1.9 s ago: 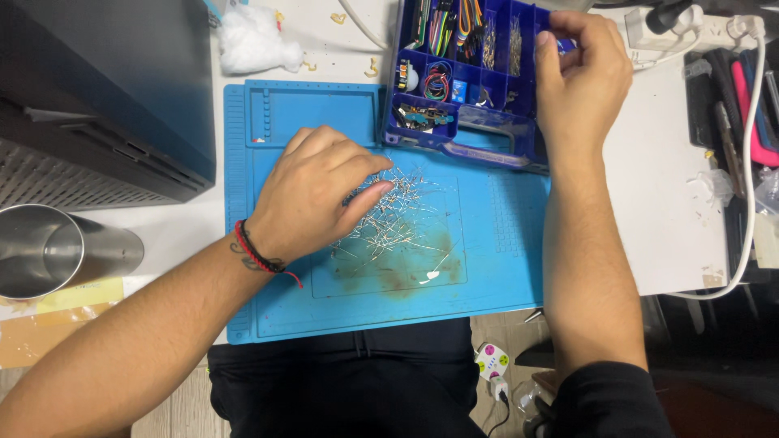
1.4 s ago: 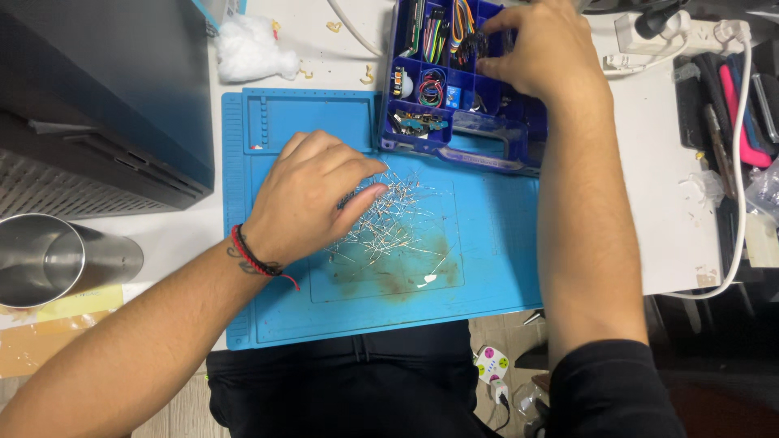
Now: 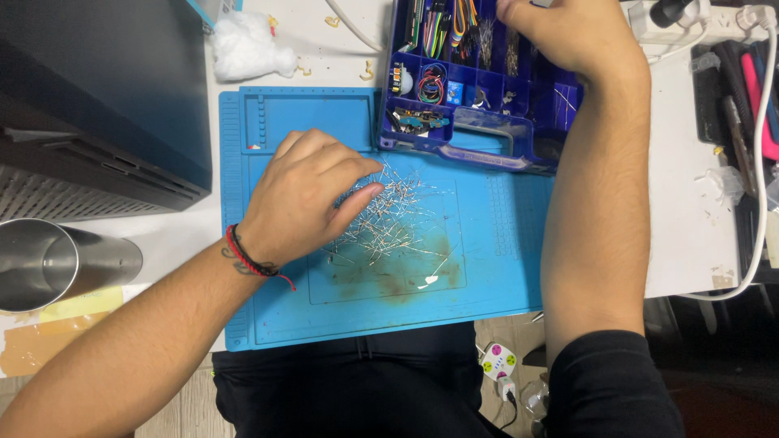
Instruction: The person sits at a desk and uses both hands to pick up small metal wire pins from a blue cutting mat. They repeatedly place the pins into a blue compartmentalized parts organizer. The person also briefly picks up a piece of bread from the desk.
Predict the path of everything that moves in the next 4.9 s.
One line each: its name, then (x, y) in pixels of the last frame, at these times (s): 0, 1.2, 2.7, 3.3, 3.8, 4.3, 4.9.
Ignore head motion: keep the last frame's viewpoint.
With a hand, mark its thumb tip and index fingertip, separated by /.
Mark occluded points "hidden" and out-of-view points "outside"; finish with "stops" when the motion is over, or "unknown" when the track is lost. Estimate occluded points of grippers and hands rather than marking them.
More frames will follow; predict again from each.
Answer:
left hand: (380, 189)/(378, 173) (381, 193)/(378, 176) (355, 222)/(354, 220) (373, 243)/(377, 193) (370, 249)/(396, 181) (355, 204)/(350, 197) (386, 228)/(372, 198)
right hand: (504, 3)/outside (547, 19)/(548, 7) (392, 198)/(387, 192) (431, 256)/(432, 220) (419, 234)/(438, 216) (425, 216)/(428, 213) (417, 223)/(423, 212)

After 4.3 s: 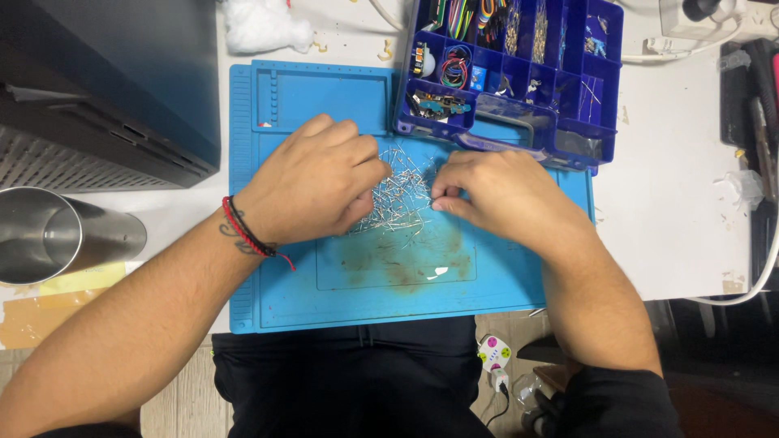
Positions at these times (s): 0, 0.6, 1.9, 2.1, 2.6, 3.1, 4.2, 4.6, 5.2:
thin metal wire pin: hidden hidden (407, 167) (402, 161) (399, 160) (561, 11) hidden hidden hidden
left hand: (367, 188)/(363, 181) (399, 215)/(386, 183) (389, 170)/(390, 169) (386, 165)/(392, 163) (386, 169)/(394, 164) (390, 174)/(391, 170) (384, 183)/(393, 167) (386, 186)/(385, 174) (400, 178)/(393, 173)
right hand: (438, 206)/(441, 202) (429, 212)/(436, 200) (409, 169)/(409, 153) (410, 160)/(409, 156) (407, 163)/(406, 157) (555, 15)/outside (422, 182)/(424, 162) (414, 187)/(416, 177) (425, 171)/(426, 168)

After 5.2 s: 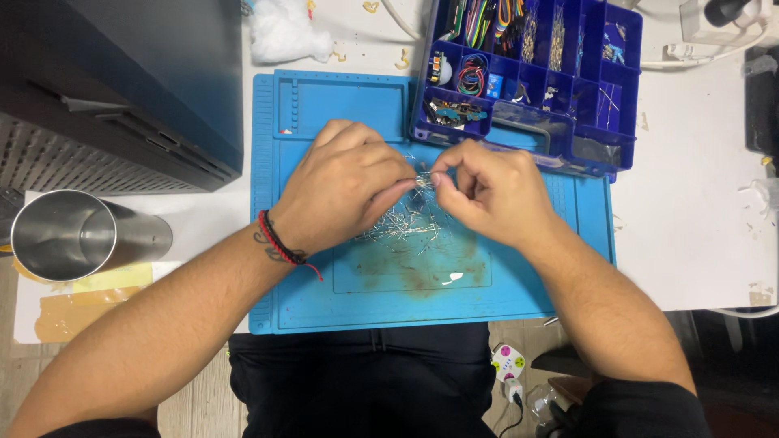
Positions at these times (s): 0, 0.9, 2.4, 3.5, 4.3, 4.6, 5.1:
thin metal wire pin: (428, 175) (434, 170) (421, 179) (422, 178) (419, 188) stops
left hand: (415, 184)/(408, 179) (401, 200)/(402, 172) (414, 179)/(416, 177) (413, 179)/(409, 177) (415, 179)/(407, 183) (415, 181)/(407, 184) (417, 185)/(410, 182)
right hand: (439, 177)/(440, 174) (439, 175)/(444, 175) (423, 182)/(430, 176) (425, 184)/(437, 169) (421, 188)/(428, 187) (423, 187)/(428, 185) (426, 187)/(434, 188)

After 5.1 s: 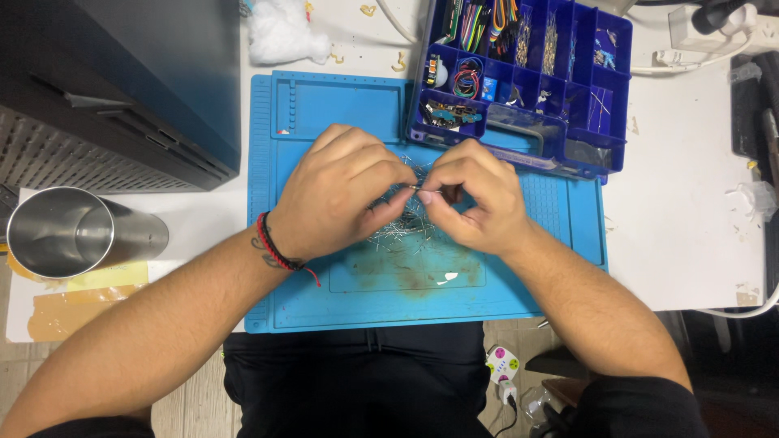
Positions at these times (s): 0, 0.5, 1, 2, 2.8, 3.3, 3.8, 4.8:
thin metal wire pin: (416, 189) (419, 195) (422, 179) (420, 188) (415, 181) (424, 169) (560, 42) hidden
left hand: (413, 186)/(406, 183) (417, 197)/(413, 192) (413, 185)/(417, 179) (414, 184)/(412, 178) (395, 162)/(405, 170) (404, 168)/(408, 147) (411, 176)/(409, 156) (383, 172)/(382, 170)
right hand: (422, 188)/(430, 190) (417, 190)/(423, 188) (423, 182)/(428, 169) (414, 192)/(425, 185) (421, 175)/(424, 176) (434, 164)/(438, 165) (567, 46)/(567, 43) (437, 181)/(431, 167)

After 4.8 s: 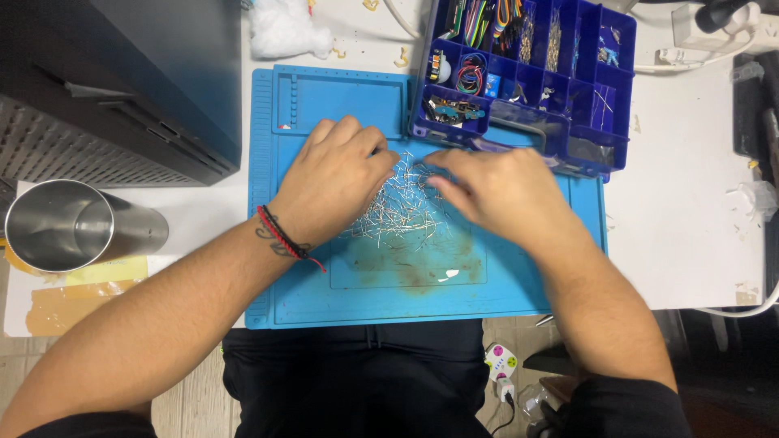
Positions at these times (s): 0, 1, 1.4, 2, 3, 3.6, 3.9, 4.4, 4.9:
thin metal wire pin: hidden hidden hidden (414, 163) (420, 171) (422, 174) (420, 173) (420, 170) (422, 184)
left hand: (385, 167)/(384, 166) (383, 173)/(384, 173) (389, 167)/(380, 169) (400, 168)/(399, 157) (411, 171)/(424, 168) (411, 173)/(422, 170) (409, 173)/(420, 171) (409, 170)/(414, 167) (384, 164)/(380, 167)
right hand: (440, 177)/(434, 163) (422, 181)/(414, 170) (419, 184)/(412, 169) (427, 167)/(429, 165) (423, 171)/(424, 170) (425, 172)/(426, 172) (428, 168)/(426, 171) (425, 173)/(425, 172) (423, 183)/(427, 179)

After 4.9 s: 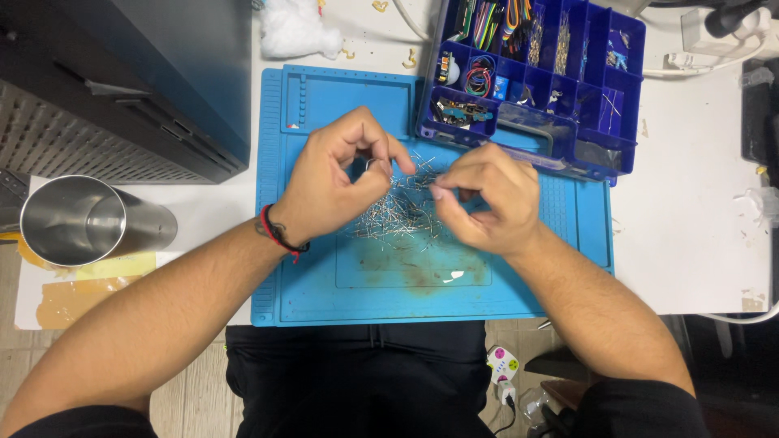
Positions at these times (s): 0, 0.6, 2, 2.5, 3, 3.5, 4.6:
left hand: (392, 165)/(389, 167) (409, 174)/(412, 176) (416, 172)/(426, 169) (417, 169)/(426, 168) (422, 175)/(428, 173) (415, 164)/(423, 164) (376, 162)/(409, 161)
right hand: (431, 184)/(434, 181) (424, 183)/(430, 168) (440, 169)/(438, 175) (436, 172)/(440, 171) (431, 175)/(437, 176) (432, 176)/(435, 176) (580, 63)/(610, 0)

